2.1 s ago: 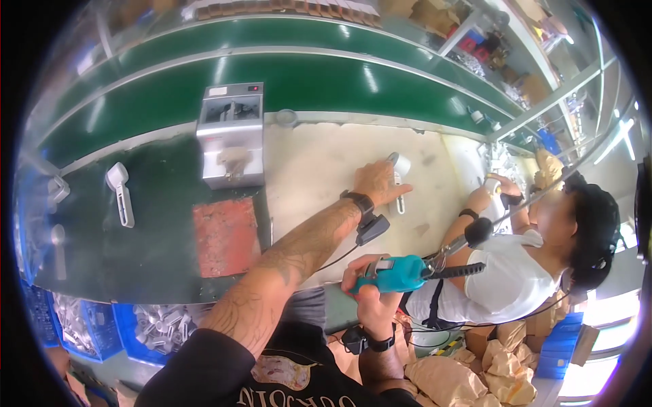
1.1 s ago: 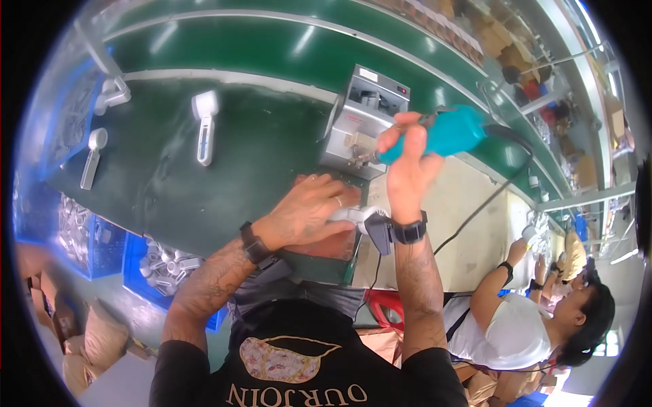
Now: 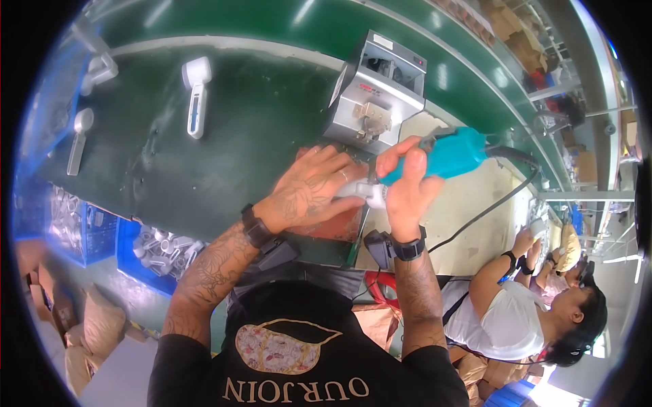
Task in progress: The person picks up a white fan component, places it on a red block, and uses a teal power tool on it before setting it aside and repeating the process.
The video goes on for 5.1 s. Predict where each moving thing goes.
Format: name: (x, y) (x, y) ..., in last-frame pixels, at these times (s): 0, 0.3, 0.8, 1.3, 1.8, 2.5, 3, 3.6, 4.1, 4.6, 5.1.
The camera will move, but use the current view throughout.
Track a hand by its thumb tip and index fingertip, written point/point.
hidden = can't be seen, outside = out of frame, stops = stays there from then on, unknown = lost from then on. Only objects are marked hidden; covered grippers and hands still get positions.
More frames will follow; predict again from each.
teal electric screwdriver: (440, 158) (436, 154) (439, 101) (456, 173) (440, 180) (474, 260) (462, 266) (469, 283) (470, 221) (440, 100) (448, 150)
white handheld fan body: (354, 190) (354, 189) (352, 187) (355, 188) (357, 190) (337, 187) (236, 108) stops
white handheld fan body: hidden hidden hidden (466, 199) (466, 199) (466, 199) (466, 199) (461, 186) (374, 197) (350, 187) (356, 186)
left hand: (357, 202)/(362, 172) (359, 202)/(361, 174) (357, 200)/(361, 171) (352, 191)/(362, 171) (351, 193)/(360, 170) (317, 198)/(320, 180) (368, 142)/(370, 125) (457, 194)/(449, 181) (361, 201)/(362, 187) (356, 201)/(363, 171) (357, 200)/(363, 170)
right hand: (415, 148)/(397, 147) (411, 147)/(394, 150) (413, 89)/(400, 91) (435, 157)/(412, 146) (417, 176)/(398, 170) (484, 271)/(448, 235) (449, 282)/(430, 245) (458, 291)/(444, 260) (458, 218)/(441, 197) (420, 87)/(402, 87) (424, 134)/(404, 130)

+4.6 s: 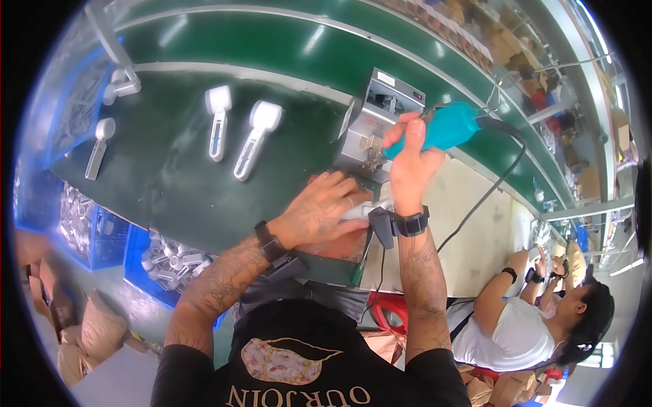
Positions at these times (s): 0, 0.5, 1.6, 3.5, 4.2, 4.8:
teal electric screwdriver: (436, 131) (444, 175) (442, 138) (475, 262) (440, 259) (464, 303)
white handheld fan body: (357, 212) (363, 211) (364, 209) (306, 171) (245, 126) (244, 130)
white handheld fan body: hidden hidden hidden hidden (484, 211) (465, 206)
left hand: (362, 225)/(369, 197) (363, 224)/(369, 197) (361, 220)/(366, 196) (303, 188)/(299, 169) (282, 150)/(290, 140) (469, 212)/(454, 199)
right hand: (418, 120)/(403, 121) (421, 162)/(405, 159) (419, 127)/(405, 127) (495, 267)/(465, 239) (425, 270)/(408, 240) (445, 304)/(441, 278)

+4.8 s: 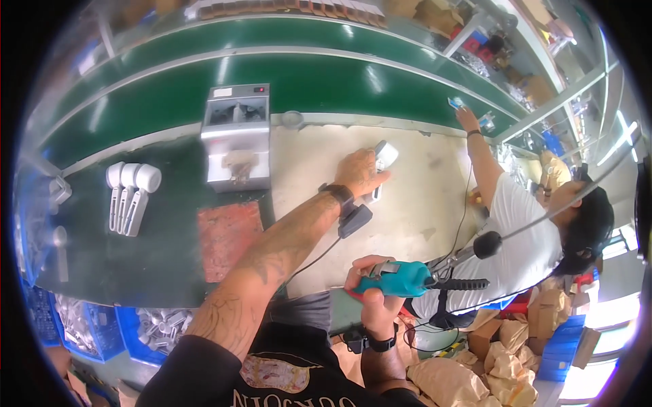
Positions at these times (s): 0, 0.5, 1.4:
teal electric screwdriver: (394, 280) (375, 219) (292, 204)
white handheld fan body: (380, 169) (296, 217) (246, 239)
left hand: (390, 172)/(371, 166) (297, 231)/(296, 215) (269, 242)/(257, 225)
right hand: (363, 291)/(359, 261) (352, 226)/(348, 208) (273, 219)/(265, 189)

